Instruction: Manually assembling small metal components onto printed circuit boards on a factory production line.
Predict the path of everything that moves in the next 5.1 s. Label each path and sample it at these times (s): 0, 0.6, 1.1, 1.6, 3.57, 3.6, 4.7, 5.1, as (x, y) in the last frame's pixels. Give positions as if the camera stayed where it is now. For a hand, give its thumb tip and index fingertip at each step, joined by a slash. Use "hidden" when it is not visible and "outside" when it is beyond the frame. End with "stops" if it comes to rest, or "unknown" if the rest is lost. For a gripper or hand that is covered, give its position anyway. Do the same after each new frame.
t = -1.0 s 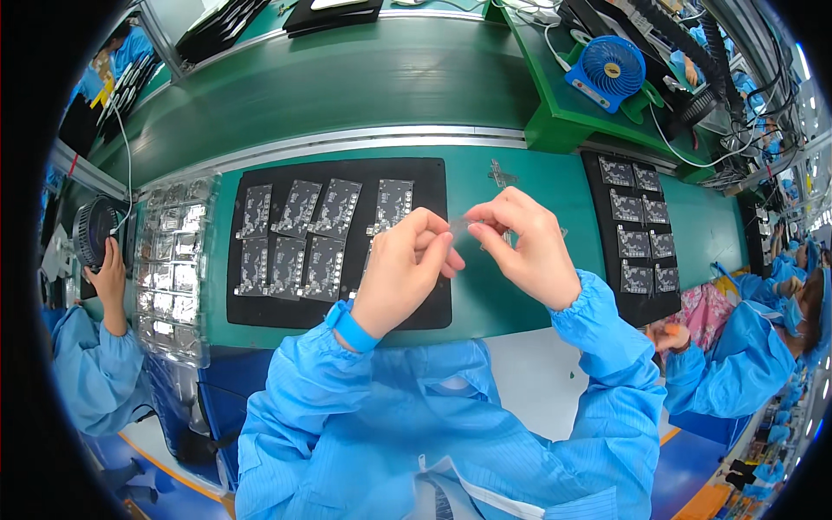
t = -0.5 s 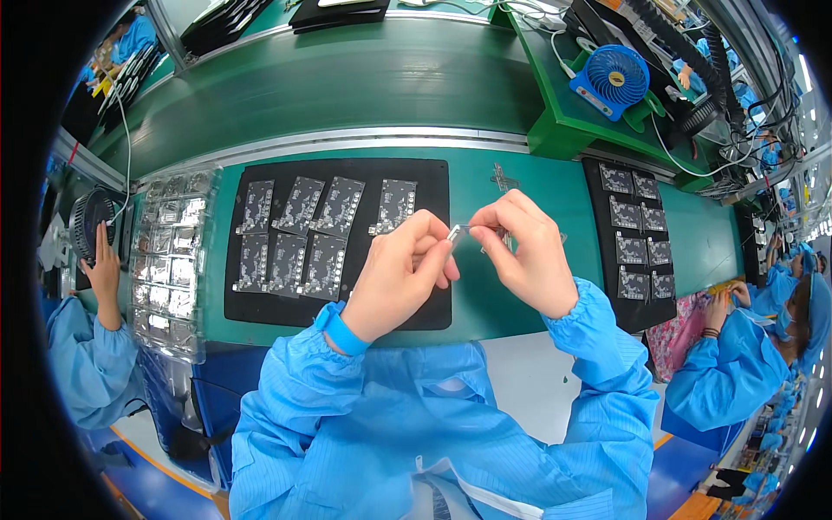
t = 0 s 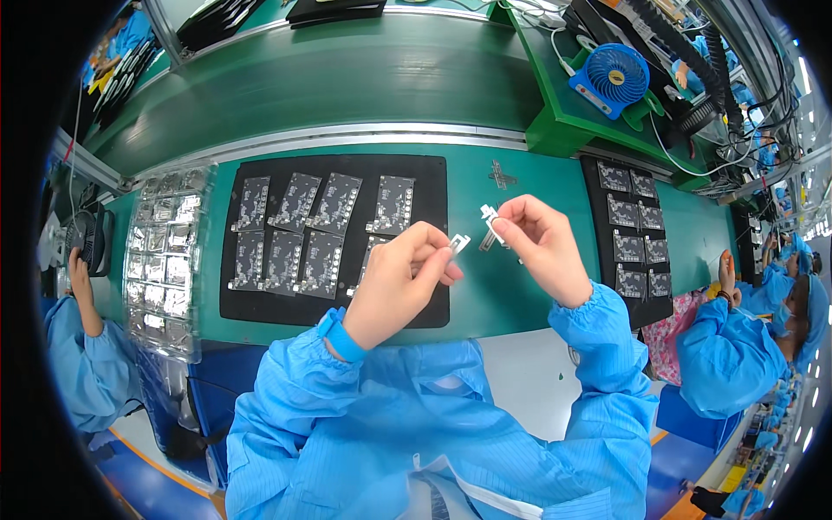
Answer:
small slotted metal bracket: (459, 243) (470, 200) (466, 215) stops
small bunch of tangled metal brackets: (501, 175) (502, 175) (489, 197) (498, 229) (493, 197) (493, 197) hidden hidden
left hand: (448, 252)/(447, 252) (463, 211)/(460, 194) (466, 203)/(490, 170) (478, 228)/(482, 220) (466, 213)/(469, 207) (470, 222)/(473, 211) (258, 299)/(269, 278) (266, 319)/(274, 301)
right hand: (493, 226)/(495, 224) (508, 179)/(511, 172) (500, 205)/(496, 200) (504, 220)/(490, 222) (509, 178)/(504, 174) (510, 179)/(506, 175) (305, 424)/(291, 404) (298, 446)/(284, 435)

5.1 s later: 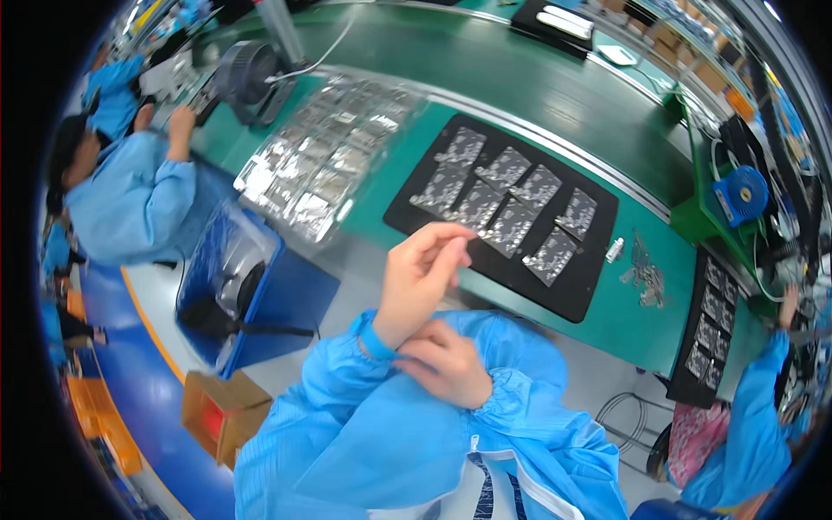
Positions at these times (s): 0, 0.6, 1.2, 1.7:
left hand: (459, 243)/(471, 232) (388, 258)/(385, 257) (448, 223)/(446, 221) (448, 226)/(444, 225)
right hand: (400, 364)/(399, 348) (515, 362)/(517, 357) (528, 344)/(531, 339) (563, 339)/(566, 334)

